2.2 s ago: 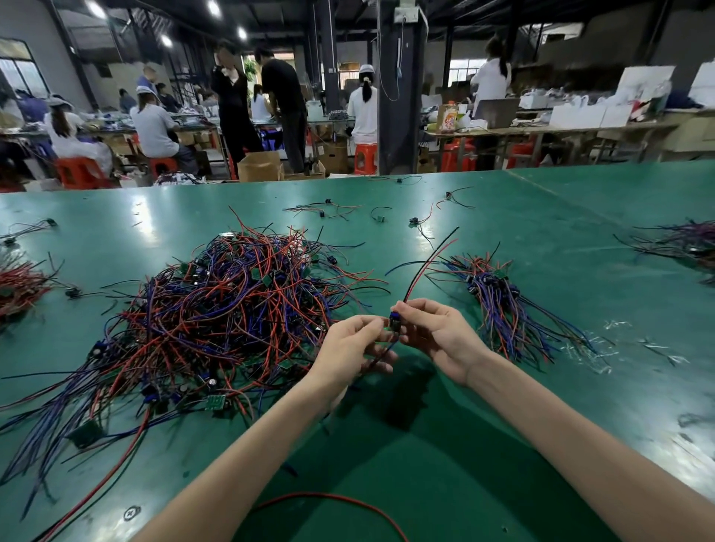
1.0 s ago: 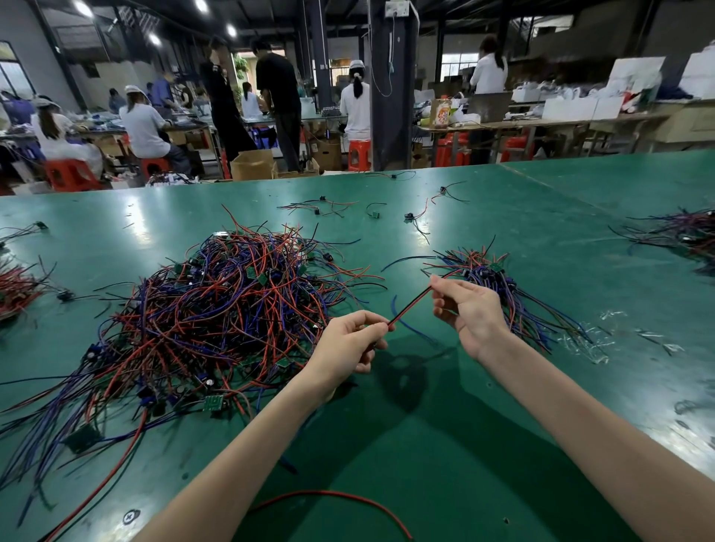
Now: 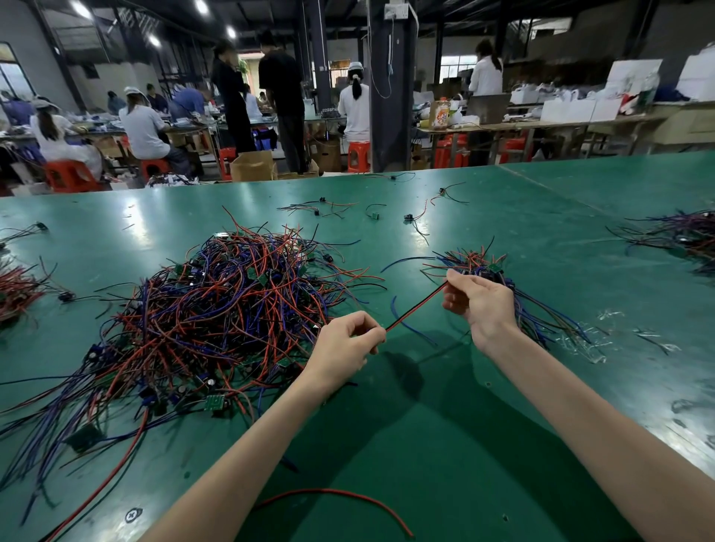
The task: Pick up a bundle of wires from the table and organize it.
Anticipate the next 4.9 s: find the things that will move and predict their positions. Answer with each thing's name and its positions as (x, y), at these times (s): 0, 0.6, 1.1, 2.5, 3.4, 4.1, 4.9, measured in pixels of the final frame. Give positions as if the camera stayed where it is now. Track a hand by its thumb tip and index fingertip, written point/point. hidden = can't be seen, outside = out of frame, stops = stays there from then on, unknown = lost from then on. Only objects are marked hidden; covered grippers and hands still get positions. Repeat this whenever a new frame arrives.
small circuit board with red, black and blue wires: (366, 340) (364, 339) (365, 338) (367, 344) (371, 347) (370, 348) (355, 320)
left hand: (381, 331)/(379, 342) (378, 331)/(378, 342) (378, 329)/(378, 340) (382, 334)/(381, 343) (386, 338)/(384, 346) (385, 340)/(383, 349) (361, 304)/(362, 309)
right hand: (446, 273)/(446, 282) (441, 274)/(450, 278) (439, 268)/(446, 282) (440, 277)/(434, 280) (437, 273)/(437, 280) (438, 277)/(432, 279) (394, 312)/(390, 315)

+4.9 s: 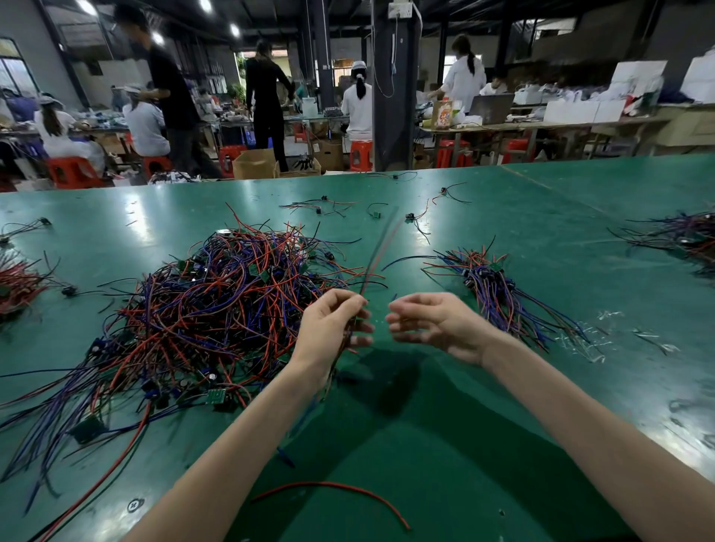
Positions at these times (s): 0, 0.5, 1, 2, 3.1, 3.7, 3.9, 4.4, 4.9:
small circuit board with red, black and blue wires: (355, 316) (362, 306) (346, 293) (328, 291) (313, 285) (308, 280) stops
left hand: (361, 300)/(363, 306) (363, 287)/(366, 289) (354, 304)/(349, 285) (345, 301)/(330, 285) (328, 292)/(313, 277) (324, 291)/(308, 277) (321, 289)/(305, 277) (323, 287)/(304, 274) (321, 288)/(300, 280)
right hand: (395, 309)/(390, 311) (358, 327)/(353, 334) (359, 353)/(355, 360) (363, 370)/(363, 369) (368, 378)/(366, 363) (367, 370)/(368, 365) (364, 366)/(370, 361) (366, 369)/(371, 360) (362, 367)/(358, 351)

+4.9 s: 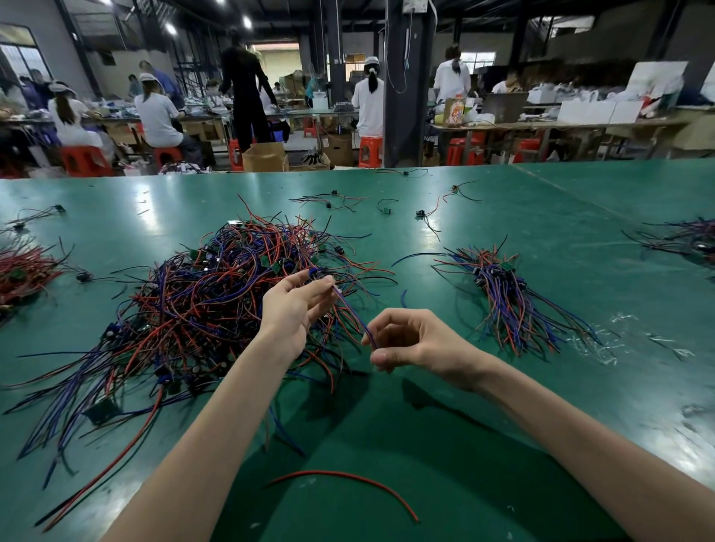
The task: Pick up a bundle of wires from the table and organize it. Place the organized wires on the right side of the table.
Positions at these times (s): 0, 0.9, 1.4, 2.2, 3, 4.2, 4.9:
small circuit board with red, black and blue wires: (316, 273) (318, 273) (326, 278) (371, 290) (492, 274) hidden hidden
left hand: (332, 281)/(312, 272) (333, 282)/(314, 268) (341, 286)/(324, 275) (383, 302)/(374, 290) (381, 309)/(382, 298) (235, 233)/(236, 245) (368, 295)/(367, 293)
right hand: (372, 361)/(369, 345) (378, 372)/(370, 362) (376, 383)/(373, 369) (381, 313)/(384, 315) (500, 280)/(507, 283) (405, 310)/(415, 321) (404, 276)/(382, 300)

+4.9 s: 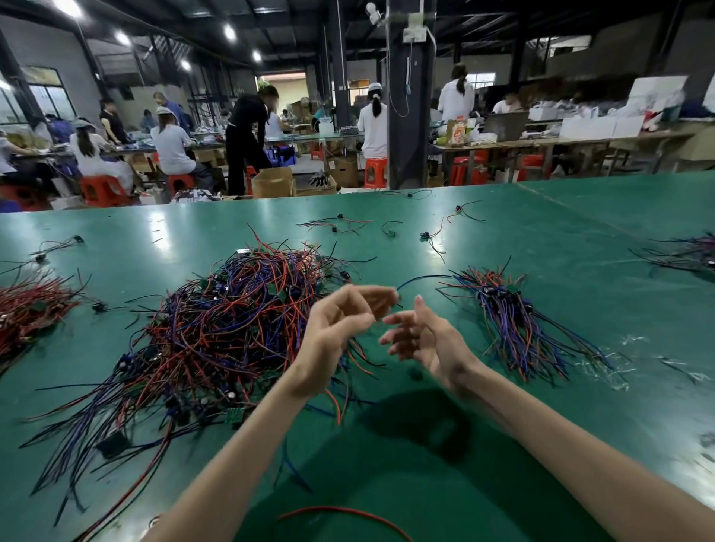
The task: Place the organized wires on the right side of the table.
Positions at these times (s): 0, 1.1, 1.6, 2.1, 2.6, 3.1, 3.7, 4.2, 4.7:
small circuit board with red and black wires: (385, 304) (405, 341) (404, 327) (419, 239) (402, 232) stops
green circuit board with red, black and blue wires: hidden hidden hidden hidden (274, 289) (274, 289) (384, 282) (398, 335) (382, 312)
left hand: (373, 324)/(372, 322) (392, 358)/(402, 360) (394, 350)/(403, 345) (383, 334)/(392, 325) (353, 336)/(361, 327) (340, 344)/(353, 328) (335, 324)/(347, 319) (370, 324)/(372, 315) (373, 325)/(386, 325)
right hand: (409, 302)/(388, 326) (399, 329)/(393, 321) (404, 317)/(398, 322) (421, 235)/(413, 242) (335, 270)/(338, 270) (291, 287)/(297, 282) (392, 239)/(381, 235) (406, 289)/(404, 290) (387, 295)/(372, 297)

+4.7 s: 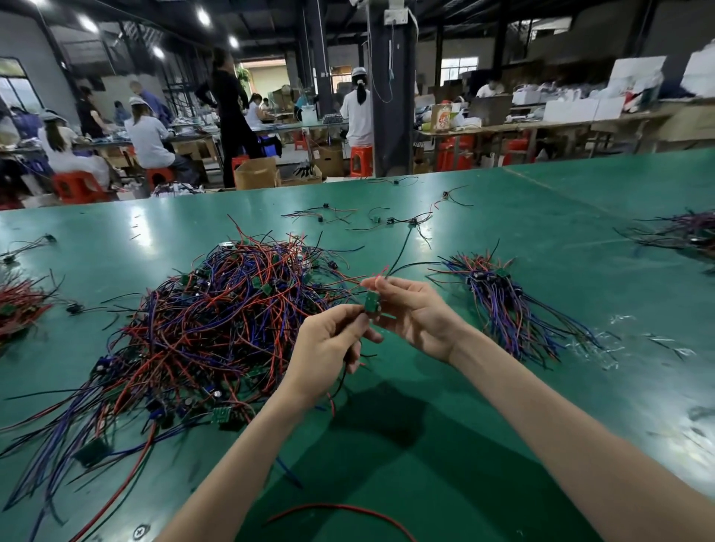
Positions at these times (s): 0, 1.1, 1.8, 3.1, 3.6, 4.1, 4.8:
green circuit board with red, black and blue wires: (371, 302) (361, 321) (359, 329) (356, 358) stops
left hand: (362, 316)/(376, 316) (362, 301)/(373, 327) (359, 311)/(380, 329) (366, 340)/(360, 346) (367, 347)/(360, 349) (366, 348)/(360, 351) (369, 346)/(372, 353)
right hand: (376, 284)/(361, 287) (358, 307)/(365, 319) (356, 315)/(369, 326) (386, 295)/(381, 300) (382, 297)/(379, 295) (386, 284)/(390, 290) (404, 281)/(411, 281)

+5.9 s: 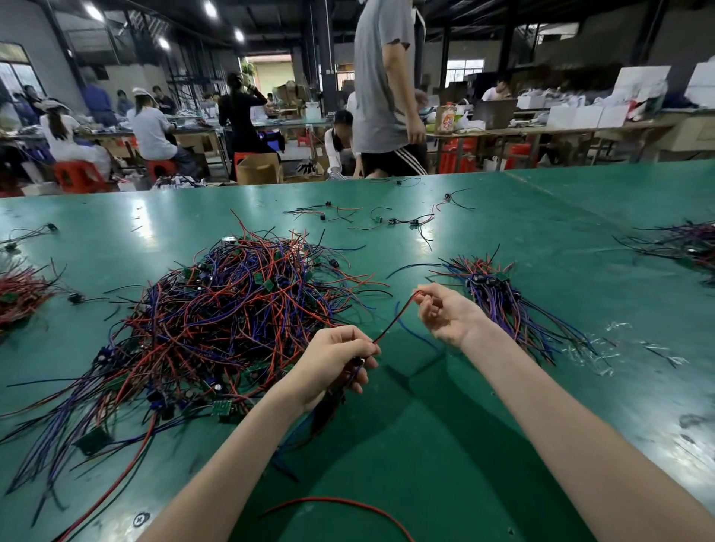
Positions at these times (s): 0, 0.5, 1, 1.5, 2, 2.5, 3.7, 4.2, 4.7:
green circuit board with red, black and blue wires: (357, 361) (360, 362) (360, 361) (351, 337) (344, 321) (349, 322) (291, 278) (293, 278) (330, 296)
left hand: (374, 348)/(375, 354) (376, 348)/(375, 355) (375, 348)/(376, 356) (363, 324)/(364, 327) (347, 302)/(352, 307) (345, 311)/(350, 303) (298, 283)/(299, 271) (309, 286)/(300, 263) (347, 305)/(338, 288)
right hand: (415, 287)/(418, 292) (409, 284)/(416, 293) (414, 278)/(411, 291) (409, 264)/(391, 293) (342, 329)/(334, 346) (349, 335)/(341, 347) (350, 364)/(326, 359) (335, 363)/(329, 370) (339, 332)/(338, 341)

